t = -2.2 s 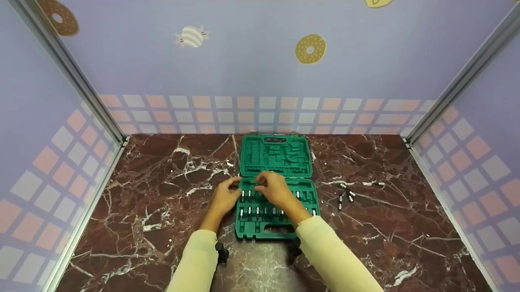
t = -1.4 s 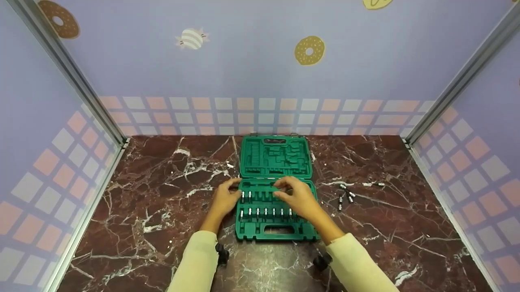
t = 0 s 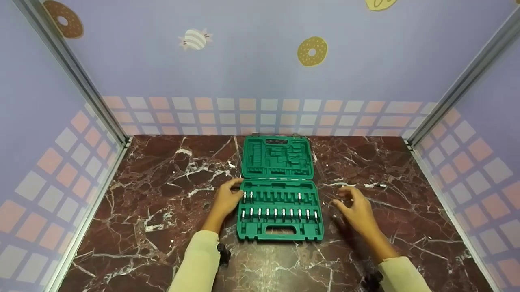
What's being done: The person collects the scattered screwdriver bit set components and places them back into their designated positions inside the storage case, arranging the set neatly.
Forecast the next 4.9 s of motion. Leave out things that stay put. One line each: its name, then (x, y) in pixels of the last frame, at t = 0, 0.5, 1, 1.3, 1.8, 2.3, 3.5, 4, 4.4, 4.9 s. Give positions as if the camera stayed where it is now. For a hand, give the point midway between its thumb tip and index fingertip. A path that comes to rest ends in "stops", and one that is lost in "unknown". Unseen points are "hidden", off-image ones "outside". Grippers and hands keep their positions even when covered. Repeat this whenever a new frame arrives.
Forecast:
silver socket bit with black tip: hidden hidden (342, 207) (343, 207) (345, 209) (346, 210) (333, 207) (322, 205) (307, 201) (287, 193)
right hand: (333, 192) (339, 200) (340, 202) (341, 204) (342, 206) (343, 208) (328, 204) (316, 202) (301, 197) (282, 191)

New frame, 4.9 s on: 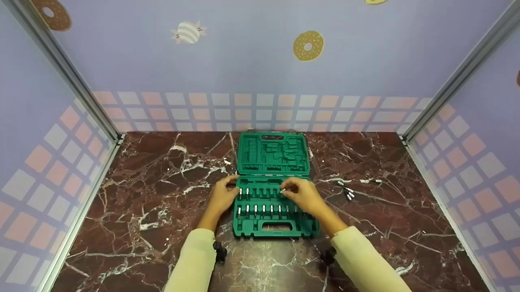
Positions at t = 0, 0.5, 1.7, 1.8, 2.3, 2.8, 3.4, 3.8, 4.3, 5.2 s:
silver socket bit with black tip: (284, 190) (265, 187) (254, 191) stops
right hand: (278, 187) (261, 184) (250, 185) (250, 185) (251, 184) (251, 184) (253, 184) (260, 186) (279, 185) (320, 191)

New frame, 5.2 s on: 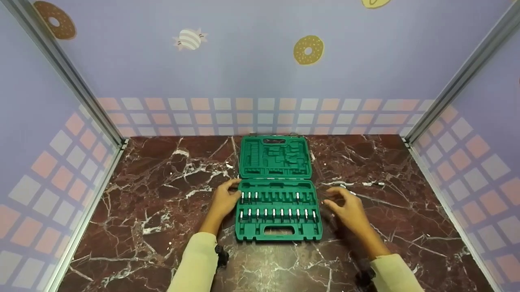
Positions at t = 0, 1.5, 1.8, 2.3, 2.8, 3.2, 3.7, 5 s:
silver socket bit with black tip: hidden (351, 199) (351, 200) (351, 201) (350, 202) (342, 198) (324, 195) (277, 192)
right hand: (322, 194) (348, 197) (348, 198) (348, 198) (346, 198) (338, 195) (319, 193) (273, 189)

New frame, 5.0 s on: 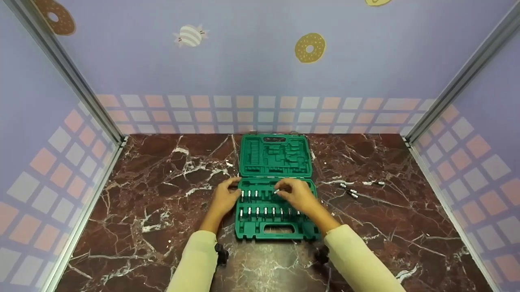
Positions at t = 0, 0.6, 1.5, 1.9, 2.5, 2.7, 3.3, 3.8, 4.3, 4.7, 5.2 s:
silver socket bit with black tip: (277, 191) (267, 191) (263, 192) stops
right hand: (273, 187) (264, 187) (260, 188) (258, 187) (260, 187) (260, 187) (259, 188) (259, 187) (259, 186) (260, 185) (268, 184)

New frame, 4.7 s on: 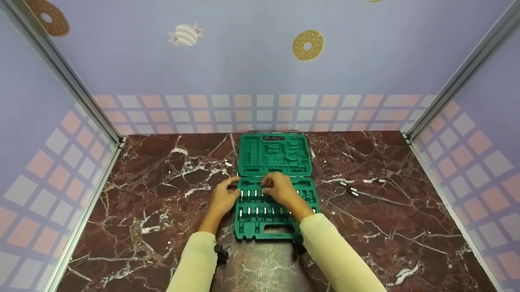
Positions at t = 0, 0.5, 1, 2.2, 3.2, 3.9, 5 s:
right hand: (259, 185) (267, 184) (285, 180) (332, 189) (353, 191) stops

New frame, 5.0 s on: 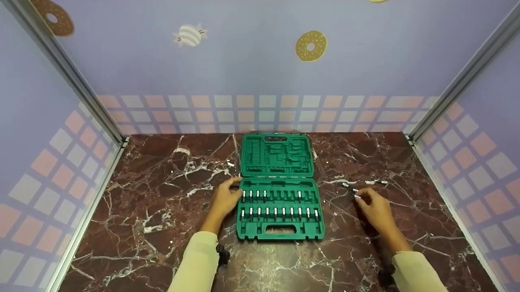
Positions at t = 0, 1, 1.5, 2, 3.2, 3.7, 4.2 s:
silver socket bit with black tip: (357, 196) (331, 196) (315, 195) (296, 192) (272, 193) stops
right hand: (353, 192) (327, 193) (309, 191) (292, 188) (269, 188) stops

